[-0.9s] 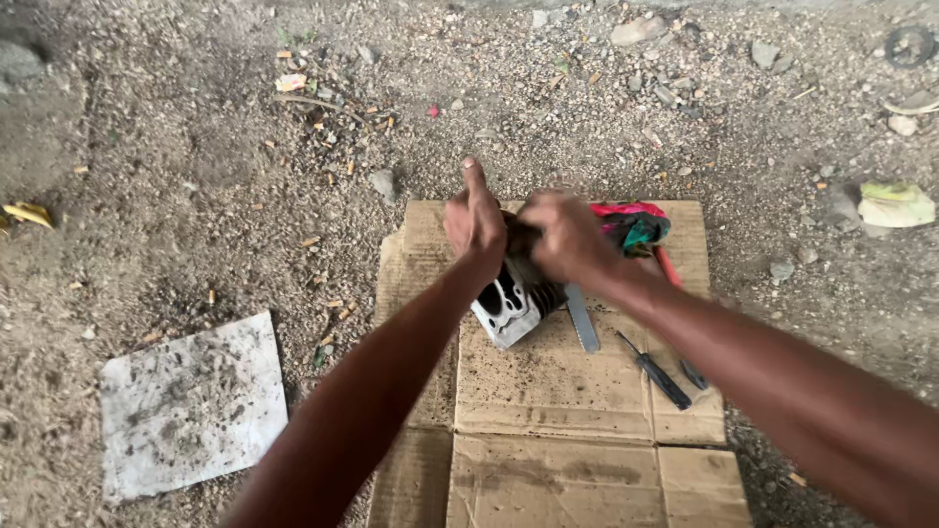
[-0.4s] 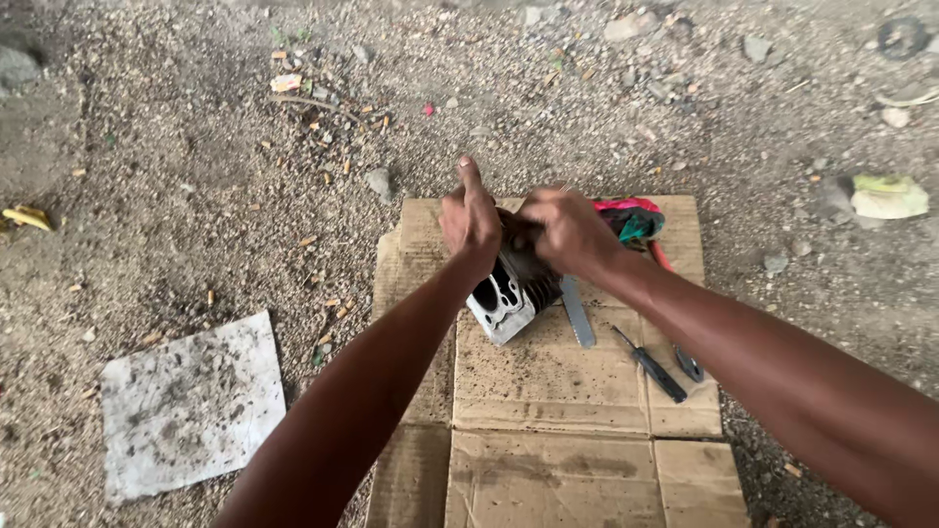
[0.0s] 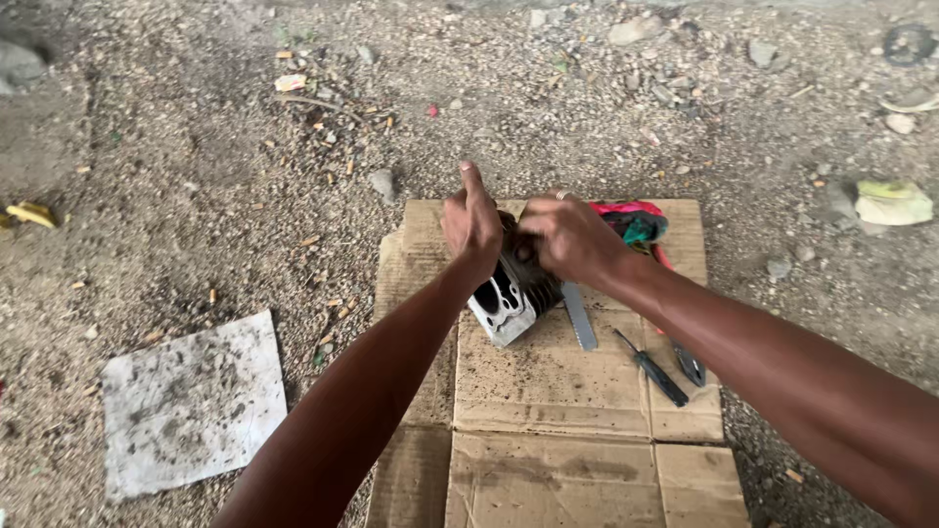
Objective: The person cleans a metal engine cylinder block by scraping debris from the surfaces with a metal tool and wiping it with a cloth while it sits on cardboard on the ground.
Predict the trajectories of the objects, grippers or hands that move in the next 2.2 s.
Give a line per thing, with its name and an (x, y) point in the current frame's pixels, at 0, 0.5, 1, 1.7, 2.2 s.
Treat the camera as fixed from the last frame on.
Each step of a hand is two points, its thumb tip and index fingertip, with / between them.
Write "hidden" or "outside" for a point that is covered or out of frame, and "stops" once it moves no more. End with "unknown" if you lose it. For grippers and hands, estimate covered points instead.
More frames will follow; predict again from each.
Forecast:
small dark metal scraping tool: (527, 239) (523, 211) (523, 229) (523, 225) (523, 218)
left hand: (461, 160)/(478, 209) (461, 161)/(485, 198) (458, 162)/(482, 191) (460, 163)/(482, 207) (461, 169)/(491, 192)
right hand: (547, 228)/(521, 241) (528, 215)/(511, 215) (539, 219)/(524, 220) (543, 224)/(520, 214) (528, 226)/(507, 218)

